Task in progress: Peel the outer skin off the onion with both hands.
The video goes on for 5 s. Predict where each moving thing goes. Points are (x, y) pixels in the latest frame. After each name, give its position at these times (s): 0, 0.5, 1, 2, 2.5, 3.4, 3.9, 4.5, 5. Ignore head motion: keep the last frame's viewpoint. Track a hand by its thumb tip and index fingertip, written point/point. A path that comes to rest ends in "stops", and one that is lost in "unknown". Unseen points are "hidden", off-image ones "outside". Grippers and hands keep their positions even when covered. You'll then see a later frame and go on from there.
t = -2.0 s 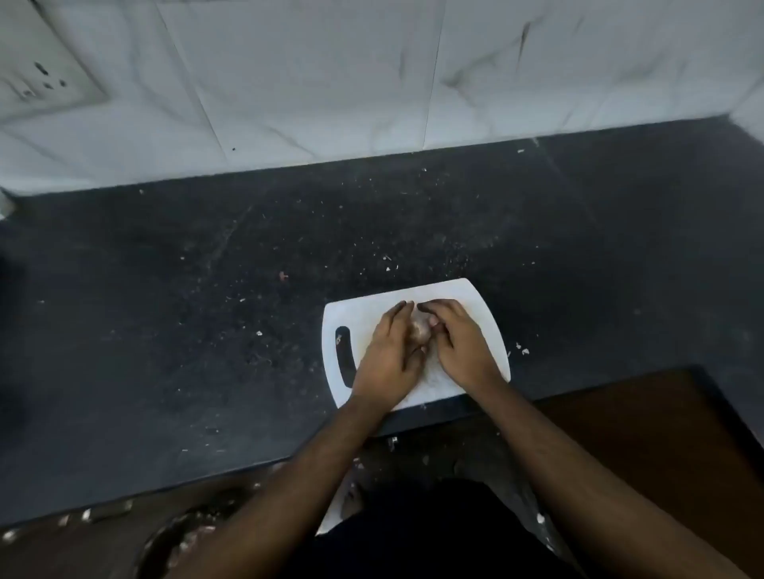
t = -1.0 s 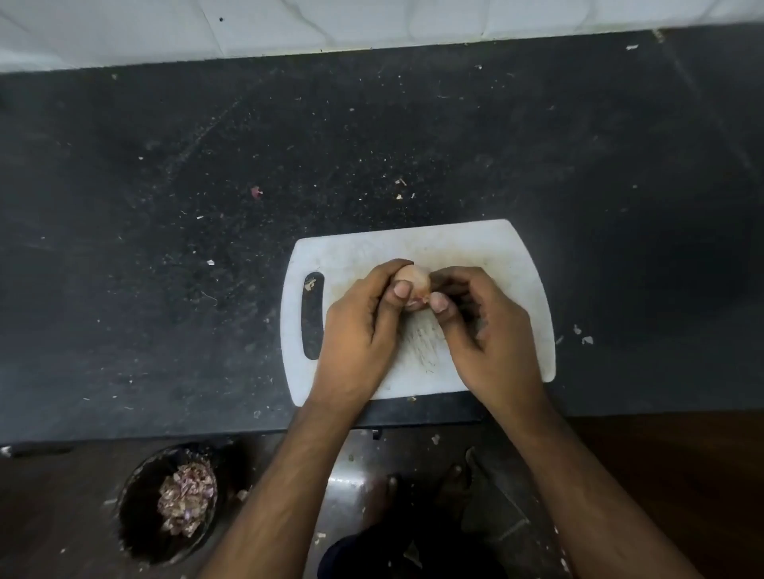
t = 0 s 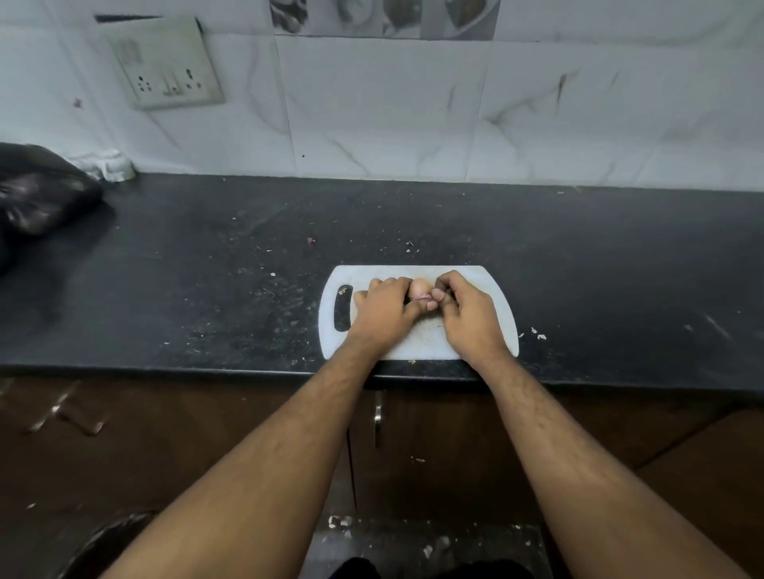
left hand: (433, 295)/(413, 302) (435, 292)/(413, 303) (438, 304)/(420, 280) (434, 296)/(436, 288) (443, 298)/(423, 288) (436, 314)/(429, 284) (432, 311)/(418, 283) (426, 311)/(422, 282) (429, 298)/(422, 284)
right hand: (442, 293)/(438, 298) (444, 285)/(440, 289) (441, 282)/(435, 283) (439, 286)/(433, 290) (443, 290)/(436, 291) (443, 283)/(440, 289) (458, 286)/(453, 286) (432, 288)/(430, 284) (436, 286)/(428, 292)

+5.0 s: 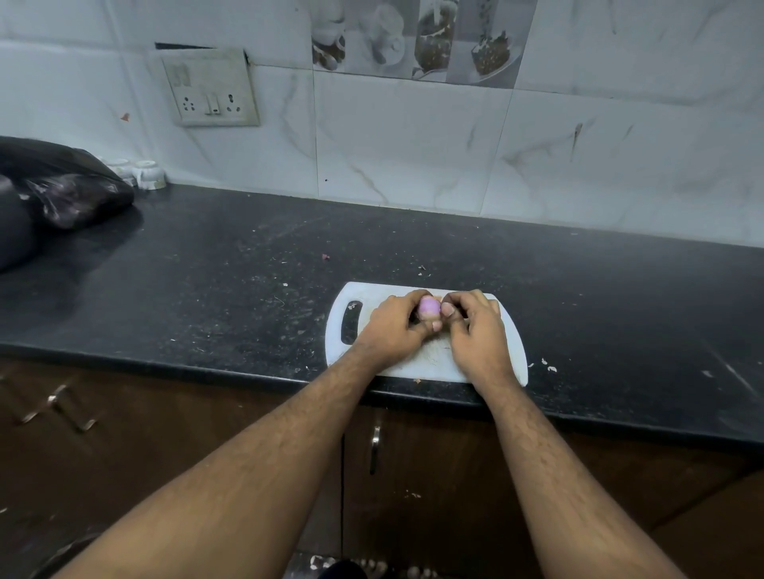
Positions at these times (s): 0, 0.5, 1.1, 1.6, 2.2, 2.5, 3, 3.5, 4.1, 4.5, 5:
left hand: (439, 318)/(433, 305) (440, 326)/(421, 302) (432, 323)/(416, 312) (441, 334)/(435, 306) (430, 334)/(431, 315) (435, 335)/(428, 304) (436, 329)/(422, 302) (436, 326)/(414, 308) (434, 323)/(418, 308) (439, 322)/(423, 308) (433, 318)/(421, 307)
right hand: (446, 307)/(438, 312) (448, 297)/(443, 288) (424, 311)/(433, 312) (425, 315)/(436, 315) (427, 317)/(434, 319) (435, 316)/(433, 312) (439, 315)/(433, 318) (441, 306)/(437, 314) (461, 316)/(457, 324) (445, 301)/(433, 306) (441, 311)/(435, 304)

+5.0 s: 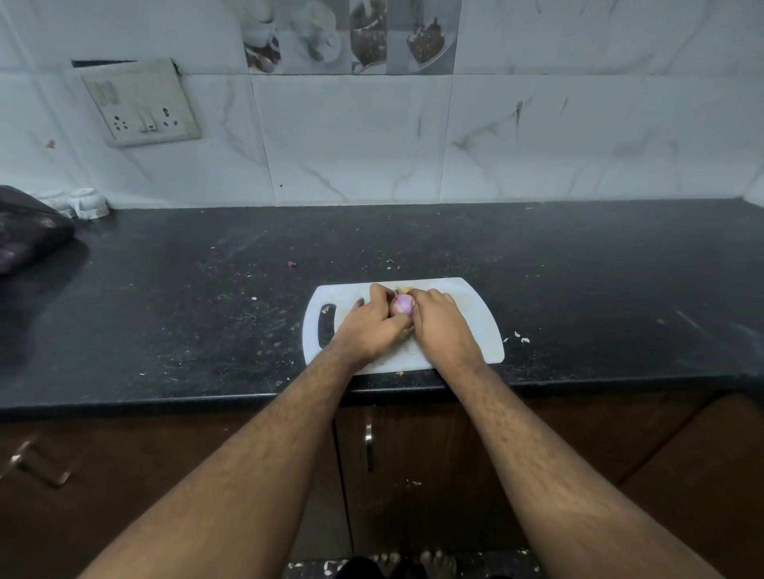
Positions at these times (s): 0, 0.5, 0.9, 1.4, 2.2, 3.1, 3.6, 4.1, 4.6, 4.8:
left hand: (407, 309)/(394, 300) (410, 311)/(403, 302) (422, 315)/(411, 298) (410, 315)/(411, 294) (410, 317)/(413, 295) (405, 322)/(396, 295) (406, 326)/(401, 300) (404, 328)/(410, 297) (421, 315)/(398, 298) (404, 313)/(399, 292)
right hand: (413, 301)/(407, 295) (412, 309)/(410, 297) (450, 300)/(438, 288) (415, 295)/(403, 292) (425, 299)/(418, 301) (448, 293)/(437, 291) (426, 299)/(420, 306) (435, 297)/(420, 285) (419, 292)/(417, 294) (411, 298)/(414, 299)

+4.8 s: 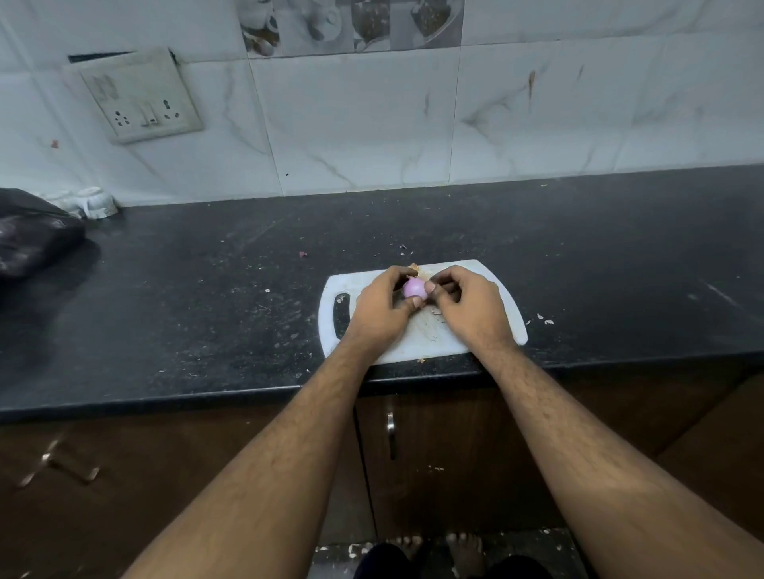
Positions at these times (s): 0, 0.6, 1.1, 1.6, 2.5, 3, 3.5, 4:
left hand: (421, 299)/(415, 278) (421, 299)/(413, 283) (422, 298)/(417, 282) (418, 293)/(411, 278) (414, 300)/(419, 279) (414, 298)/(415, 275) (419, 294)/(414, 284) (421, 283)/(413, 276)
right hand: (429, 283)/(432, 285) (427, 288)/(427, 296) (434, 287)/(436, 299) (461, 287)/(447, 275) (422, 286)/(428, 286) (452, 278)/(444, 289) (424, 286)/(422, 288) (431, 284)/(432, 297)

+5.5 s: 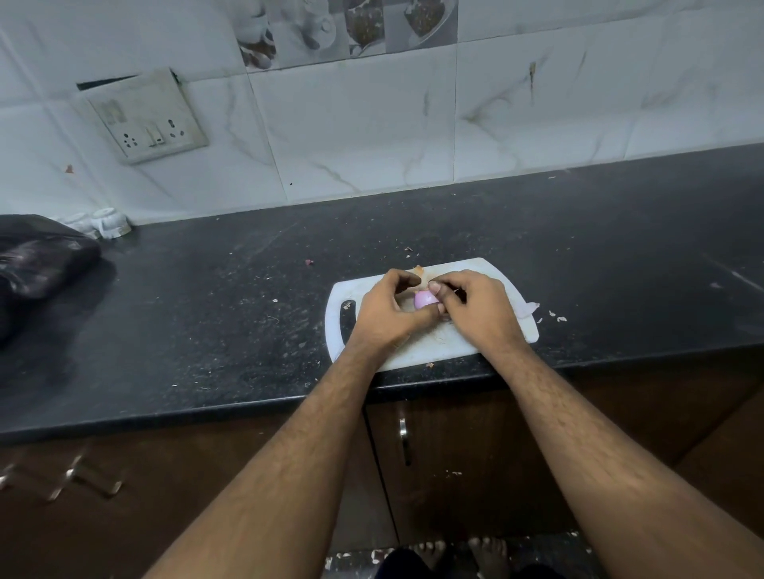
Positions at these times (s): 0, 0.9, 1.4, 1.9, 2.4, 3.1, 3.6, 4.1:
left hand: (440, 307)/(418, 283) (428, 292)/(417, 286) (427, 294)/(418, 286) (431, 295)/(417, 290) (415, 291)/(419, 273) (425, 295)/(417, 288) (432, 299)/(421, 290) (437, 304)/(423, 288)

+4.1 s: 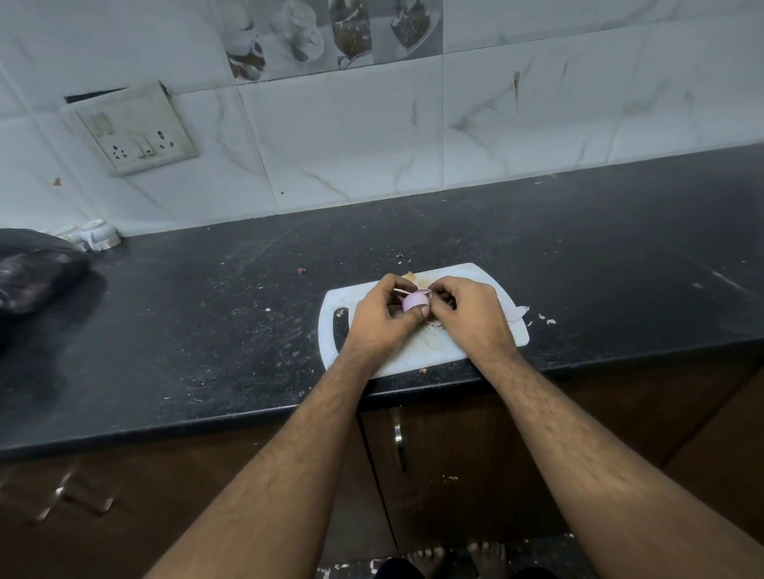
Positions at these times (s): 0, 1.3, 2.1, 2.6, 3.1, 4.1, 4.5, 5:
left hand: (429, 309)/(414, 294) (419, 304)/(410, 292) (416, 294)/(408, 294) (422, 310)/(414, 283) (427, 313)/(417, 299) (429, 315)/(412, 299) (425, 311)/(411, 297) (414, 303)/(422, 285)
right hand: (434, 294)/(428, 293) (421, 293)/(426, 294) (425, 291)/(434, 305) (424, 287)/(430, 297) (432, 287)/(433, 298) (419, 298)/(420, 295) (461, 299)/(446, 273) (439, 292)/(429, 298)

